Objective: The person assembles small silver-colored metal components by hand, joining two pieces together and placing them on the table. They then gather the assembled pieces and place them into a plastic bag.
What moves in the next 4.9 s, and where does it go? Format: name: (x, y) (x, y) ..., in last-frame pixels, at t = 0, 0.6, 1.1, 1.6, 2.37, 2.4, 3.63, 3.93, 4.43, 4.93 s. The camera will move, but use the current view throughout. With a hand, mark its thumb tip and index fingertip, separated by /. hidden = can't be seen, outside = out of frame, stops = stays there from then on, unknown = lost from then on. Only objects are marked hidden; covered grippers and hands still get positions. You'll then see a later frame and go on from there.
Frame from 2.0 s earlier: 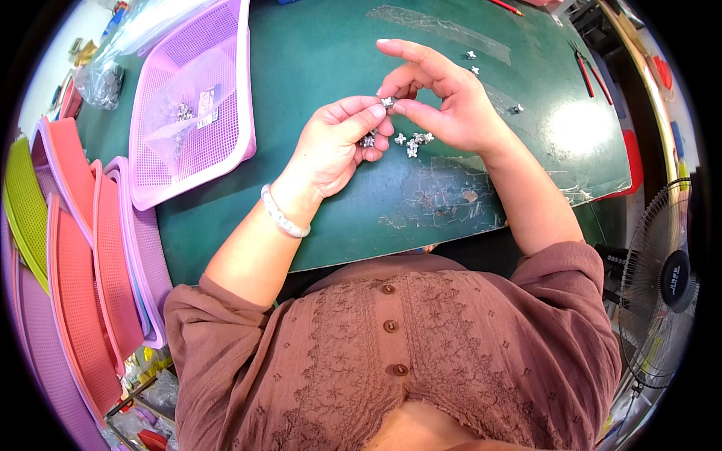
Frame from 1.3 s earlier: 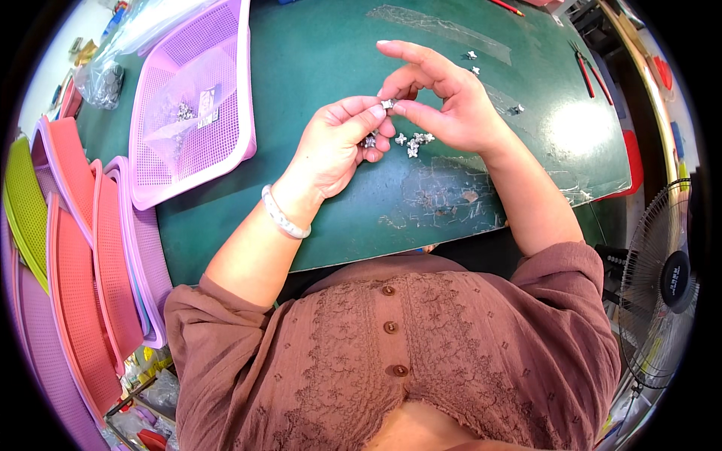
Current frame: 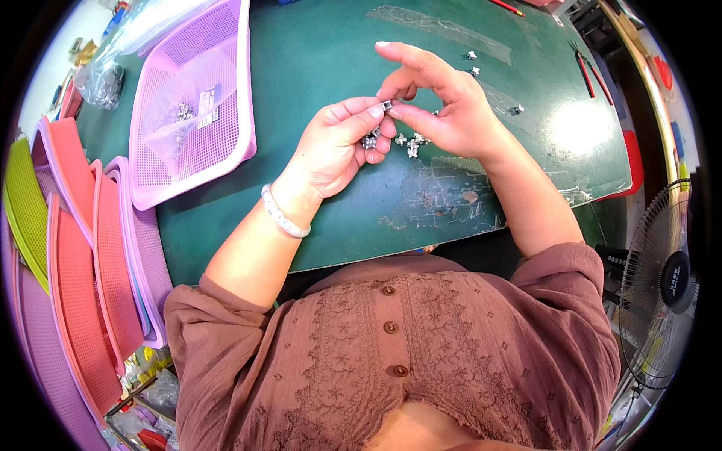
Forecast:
small silver metal component: (386, 106) (387, 105) (389, 101) (376, 94) (369, 90) (369, 90) (373, 95) stops
handful of silver metal components: (369, 140) (369, 140) (368, 138) (358, 132) (356, 128) (356, 128) (360, 132) stops
small silver metal component: (400, 139) (400, 139) (400, 139) (400, 139) (395, 106) (394, 104) (391, 93) (393, 94) (398, 95) (397, 126)
left hand: (378, 108)/(392, 111) (378, 107)/(393, 107) (378, 105)/(391, 108) (368, 94)/(384, 100) (360, 91)/(379, 97) (360, 90)/(379, 97) unknown
right hand: (401, 108)/(382, 50) (404, 106)/(383, 48) (404, 103)/(385, 46) (403, 108)/(384, 49) (406, 108)/(383, 51) (404, 106)/(384, 48) (403, 94)/(391, 36) (404, 94)/(390, 38) (407, 96)/(389, 43) (408, 121)/(373, 74)

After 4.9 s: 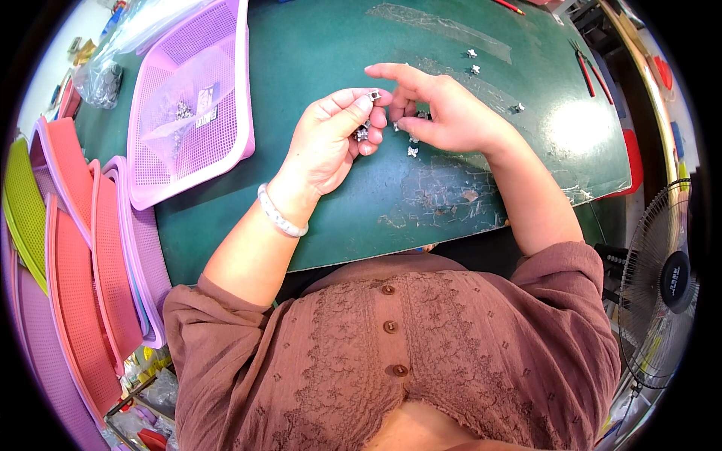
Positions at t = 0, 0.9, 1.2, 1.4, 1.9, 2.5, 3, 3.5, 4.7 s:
left hand: (367, 98)/(387, 99) (373, 97)/(387, 102) (376, 99)/(386, 106) (375, 100)/(386, 106) (374, 98)/(387, 108) stops
right hand: (409, 121)/(373, 73) (404, 101)/(384, 47) stops

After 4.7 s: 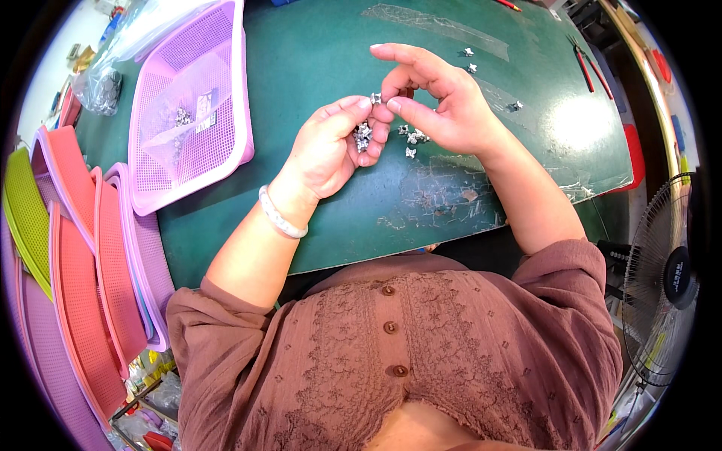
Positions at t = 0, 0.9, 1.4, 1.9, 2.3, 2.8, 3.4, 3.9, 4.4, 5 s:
small silver metal component: (376, 99) (396, 68) (402, 66) stops
handful of silver metal components: (362, 136) (360, 138) (350, 134) (353, 139) (357, 140) (356, 140) (354, 137) (357, 137) (345, 114) hidden
small silver metal component: hidden (420, 115) (420, 115) (398, 104) (382, 103) stops
left hand: (365, 99)/(384, 115) (369, 101)/(383, 119) (360, 97)/(372, 113) (368, 102)/(380, 111) (372, 104)/(383, 108) (370, 101)/(382, 107) (367, 101)/(378, 109) (371, 105)/(380, 105) (380, 107)/(382, 102) (373, 105)/(383, 105)
right hand: (397, 103)/(377, 54) (406, 71)/(397, 32) (429, 97)/(398, 60) (414, 106)/(376, 65) (398, 108)/(371, 55) (401, 106)/(372, 50) (393, 109)/(368, 54) stops

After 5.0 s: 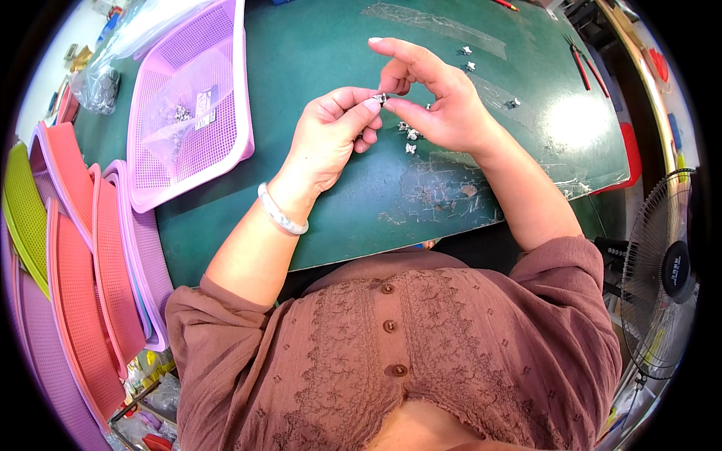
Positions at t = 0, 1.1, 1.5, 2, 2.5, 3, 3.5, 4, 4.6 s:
handful of silver metal components: hidden (361, 135) (361, 135) (360, 133) (360, 129) (352, 117) (356, 130) (358, 142) (358, 138)
small silver metal component: (403, 126) (403, 126) (403, 126) (403, 126) (403, 126) (402, 125) (393, 103) (387, 105) (387, 100)
small silver metal component: (380, 99) (379, 101) (381, 102) (382, 97) (382, 97) (358, 99) hidden hidden hidden
left hand: (374, 102)/(383, 102) (373, 103)/(385, 100) (374, 102)/(385, 100) (372, 99)/(382, 98) (366, 93)/(380, 101) (348, 90)/(364, 92) (366, 100)/(374, 103) (377, 105)/(381, 110) (375, 103)/(379, 106)
right hand: (395, 102)/(375, 47) (394, 103)/(375, 44) (397, 103)/(372, 45) (399, 100)/(375, 43) (399, 101)/(376, 43) (411, 114)/(374, 68) (401, 100)/(379, 60) (395, 98)/(374, 68) (395, 107)/(372, 64)

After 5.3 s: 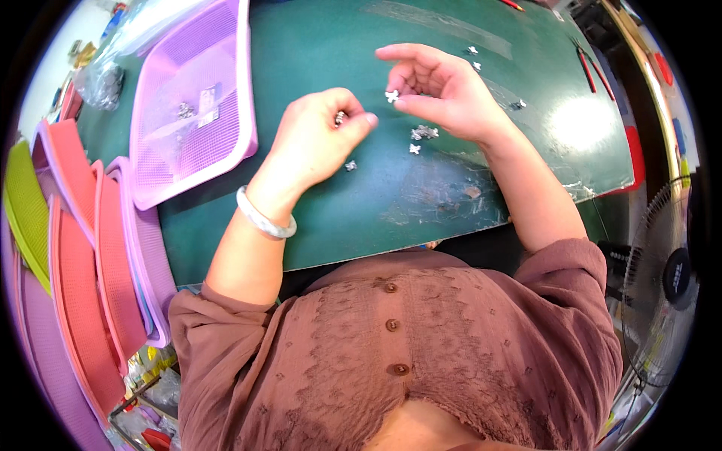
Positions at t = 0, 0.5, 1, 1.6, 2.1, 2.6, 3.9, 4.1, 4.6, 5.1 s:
handful of silver metal components: (340, 117) hidden hidden (188, 108) stops
small silver metal component: (391, 96) (398, 89) (399, 85) (398, 86) (396, 83) (391, 92) (389, 96) (387, 97) (384, 95) (363, 109)
left hand: (374, 128)/(357, 128) (365, 171)/(352, 165) (224, 62)/(219, 61) (328, 83)/(329, 72) (392, 88)/(394, 92) (384, 96)/(390, 92) (388, 104)/(389, 88) (390, 105)/(387, 88) (387, 106)/(383, 88) (368, 101)/(372, 89)
right hand: (401, 104)/(379, 59) (407, 96)/(386, 54) (405, 88)/(387, 47) (404, 92)/(386, 38) (404, 92)/(389, 37) (403, 97)/(386, 44) (403, 98)/(387, 41) (405, 95)/(389, 42) (428, 129)/(394, 88) (427, 132)/(389, 102)

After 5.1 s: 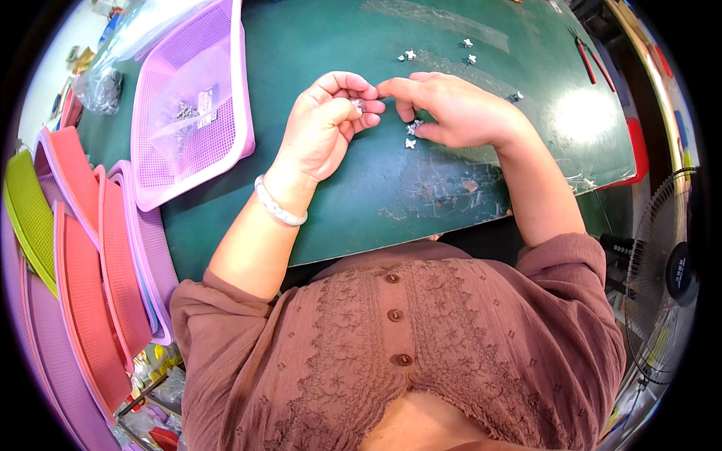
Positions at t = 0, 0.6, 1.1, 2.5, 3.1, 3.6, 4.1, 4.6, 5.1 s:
small silver metal component: (415, 124) (390, 102) (387, 99) (387, 94) (390, 98) (502, 89) (510, 94) (517, 98) (517, 98)
small silver metal component: hidden hidden hidden hidden hidden (460, 105) (460, 105) (391, 87) (371, 81)
left hand: (361, 97)/(365, 85) (385, 107)/(389, 106) (383, 103)/(390, 104) (377, 98)/(387, 100) (375, 97)/(386, 101) (373, 96)/(383, 102) (377, 99)/(384, 104) (379, 94)/(387, 98) (361, 82)/(371, 92)
right hand: (422, 126)/(383, 97) (407, 105)/(372, 61) (406, 103)/(373, 56) (408, 100)/(373, 52) (403, 102)/(372, 59) (508, 91)/(495, 65) (480, 106)/(465, 74) (399, 89)/(386, 53) (384, 80)/(368, 35)

